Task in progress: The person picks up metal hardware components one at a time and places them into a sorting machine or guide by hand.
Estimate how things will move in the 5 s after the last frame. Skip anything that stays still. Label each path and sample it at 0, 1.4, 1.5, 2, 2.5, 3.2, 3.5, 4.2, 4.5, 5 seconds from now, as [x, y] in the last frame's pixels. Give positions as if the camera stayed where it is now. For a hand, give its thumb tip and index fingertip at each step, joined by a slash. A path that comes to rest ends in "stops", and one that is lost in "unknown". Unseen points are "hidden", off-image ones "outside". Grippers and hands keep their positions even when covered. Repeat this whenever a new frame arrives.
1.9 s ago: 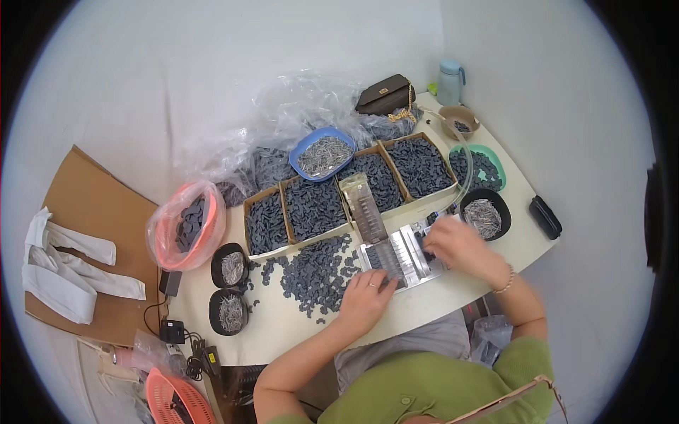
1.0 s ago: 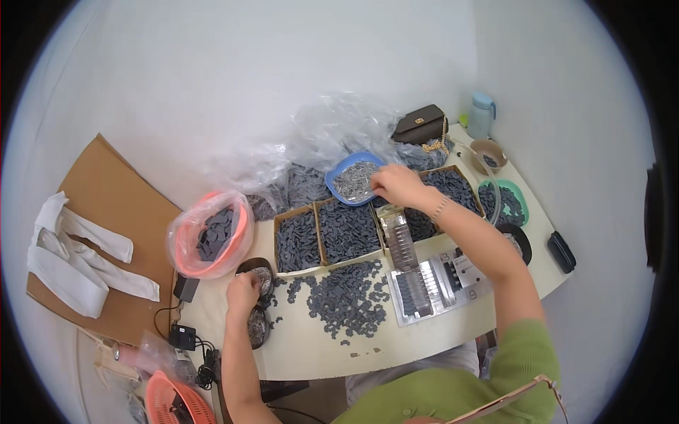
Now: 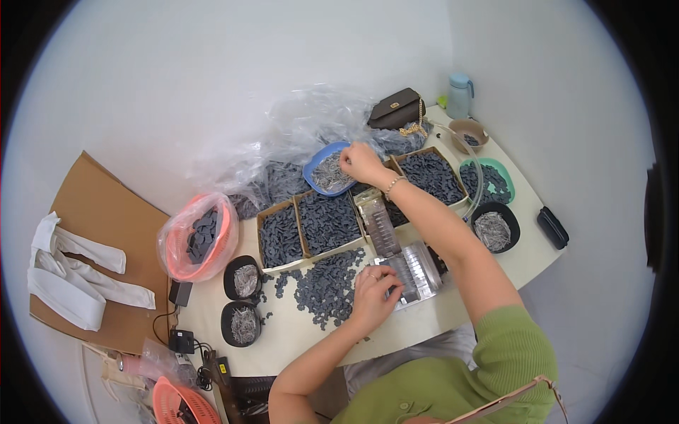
hinged metal press lid: [378, 224] [378, 224] [378, 224] [378, 224] [378, 224] [375, 225] [374, 225] [397, 278] [397, 279] [377, 223]
left hand: [398, 289]/[397, 286] [403, 302]/[392, 271] [404, 307]/[394, 276] [395, 304]/[397, 280] [401, 307]/[393, 278] [416, 309]/[396, 278] [415, 309]/[394, 278] [356, 299]/[347, 277] [365, 307]/[359, 283] [393, 305]/[391, 291]
right hand: [342, 164]/[344, 161] [412, 272]/[400, 260] [412, 272]/[399, 259] [418, 282]/[401, 265] [419, 273]/[403, 262] [383, 213]/[375, 200] [385, 207]/[377, 190] [414, 325]/[403, 314] [413, 328]/[401, 317] [382, 213]/[374, 192]

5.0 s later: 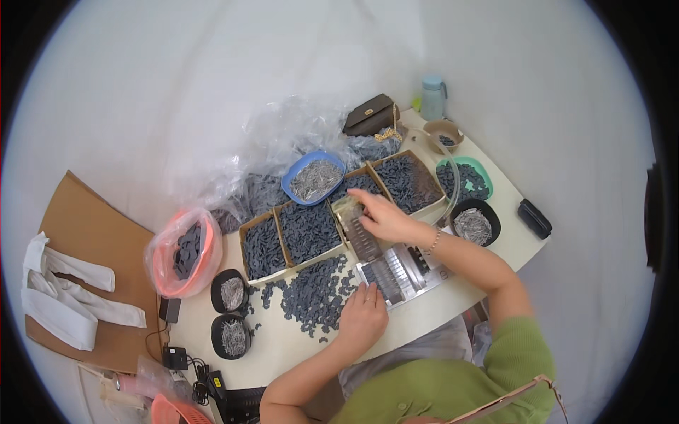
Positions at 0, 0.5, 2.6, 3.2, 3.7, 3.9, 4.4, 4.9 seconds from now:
dark gray link strip: [372, 278] [349, 266] hidden hidden hidden hidden hidden hidden
left hand: [380, 307]/[377, 294] [330, 265]/[328, 263] [377, 313]/[383, 307] [296, 235]/[295, 233] [290, 231]/[291, 230] [344, 267]/[347, 261] [370, 315]/[377, 303] [330, 282]/[327, 277]
right hand: [362, 218]/[353, 198] [425, 191]/[415, 191] [389, 296]/[381, 292] [385, 219]/[380, 216] [396, 247]/[394, 242] [402, 281]/[399, 276] [389, 300]/[381, 293] [357, 280]/[354, 275]

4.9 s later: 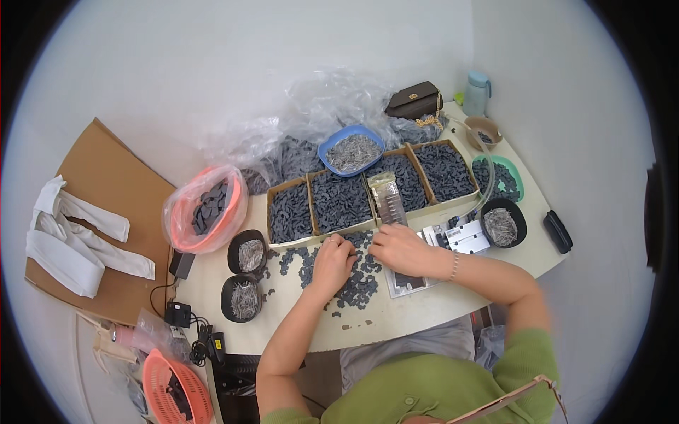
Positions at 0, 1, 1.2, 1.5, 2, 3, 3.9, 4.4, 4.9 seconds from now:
left hand: [353, 257]/[351, 251] [384, 283]/[388, 272] [364, 261]/[364, 255] [368, 257]/[370, 252] [399, 270]/[397, 259] [351, 251]/[348, 248] [378, 272]/[392, 260] [245, 288]/[241, 284] [242, 294]/[239, 294]
right hand: [381, 259]/[379, 254] [400, 263]/[402, 256] [410, 271]/[404, 265] [416, 269]/[401, 265] [384, 245]/[378, 244] [396, 265]/[396, 253] [494, 185]/[497, 182] [425, 236]/[423, 232] [412, 259]/[403, 249]

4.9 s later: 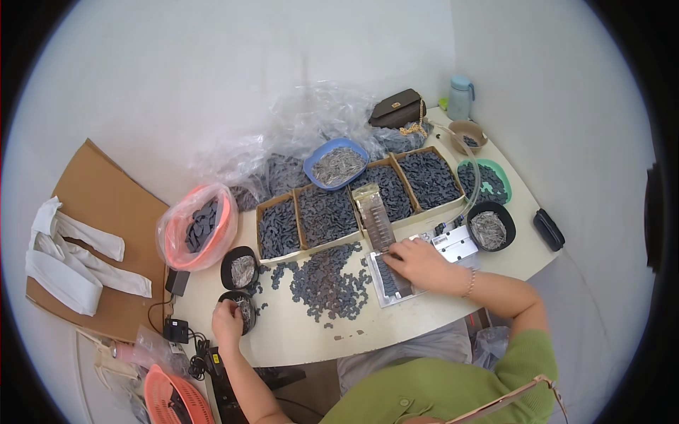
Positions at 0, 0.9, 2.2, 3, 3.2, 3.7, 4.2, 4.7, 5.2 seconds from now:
left hand: [236, 310]/[234, 309] [363, 295]/[364, 292] [244, 272]/[241, 270] [395, 286]/[393, 282] [392, 284]/[392, 280] [392, 301]/[387, 275] [400, 291]/[387, 261] [399, 292]/[386, 261] [404, 300]/[394, 270]
right hand: [400, 268]/[389, 258] [463, 239]/[465, 236] [349, 180]/[347, 169] [344, 161]/[348, 157] [350, 179]/[354, 179] [391, 268]/[392, 259] [407, 272]/[400, 260] [408, 271]/[396, 256] [406, 269]/[395, 254]

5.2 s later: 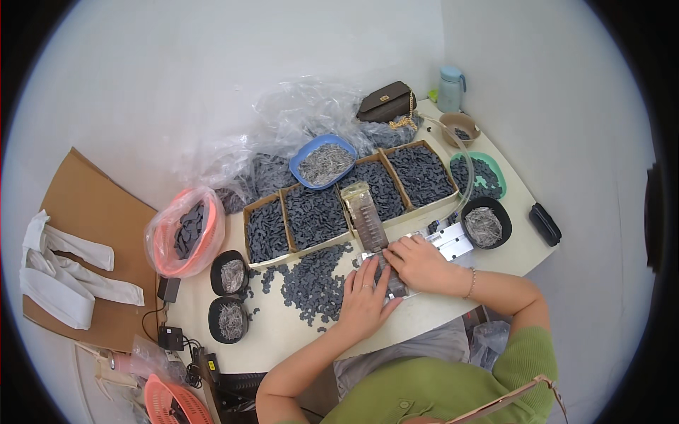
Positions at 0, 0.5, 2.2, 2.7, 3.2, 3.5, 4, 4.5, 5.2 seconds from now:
left hand: [398, 300]/[388, 270] [379, 291]/[384, 270] [393, 303]/[383, 270] [384, 301]/[380, 277] [385, 300]/[383, 279] [376, 289]/[372, 271] [368, 283]/[365, 269] [361, 281]/[358, 267] [393, 296]/[388, 274]
right hand: [400, 268]/[388, 253] [351, 171]/[348, 168] [351, 157]/[348, 153] [367, 191]/[365, 188] [372, 180]/[376, 174] [375, 170]/[377, 171] [376, 180]/[377, 176] [383, 196]/[386, 194] [385, 216]/[385, 209]

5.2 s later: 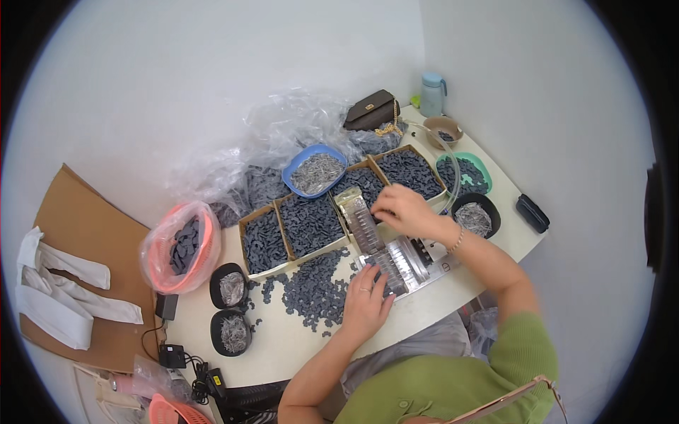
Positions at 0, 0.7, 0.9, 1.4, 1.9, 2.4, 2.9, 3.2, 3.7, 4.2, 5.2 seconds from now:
hinged metal press lid: [360, 222] [385, 273] [385, 274] [368, 236] [360, 221] stops
left hand: [392, 296]/[386, 275] [346, 285]/[340, 269] [349, 288]/[343, 272] [376, 295]/[376, 288] [378, 291]/[375, 289] [193, 232]/[190, 226] [254, 243]/[258, 240] [306, 248]/[306, 242] [385, 303]/[383, 297] [304, 223]/[304, 218] [378, 298]/[382, 285]
right hand: [378, 220]/[378, 213] [406, 313]/[396, 305] [406, 323]/[393, 311] [379, 232]/[371, 216] [408, 178]/[406, 172] [410, 195]/[410, 192] [401, 248]/[399, 243] [400, 260]/[396, 255] [391, 286]/[388, 280] [401, 300]/[392, 293] [390, 260]/[386, 258]

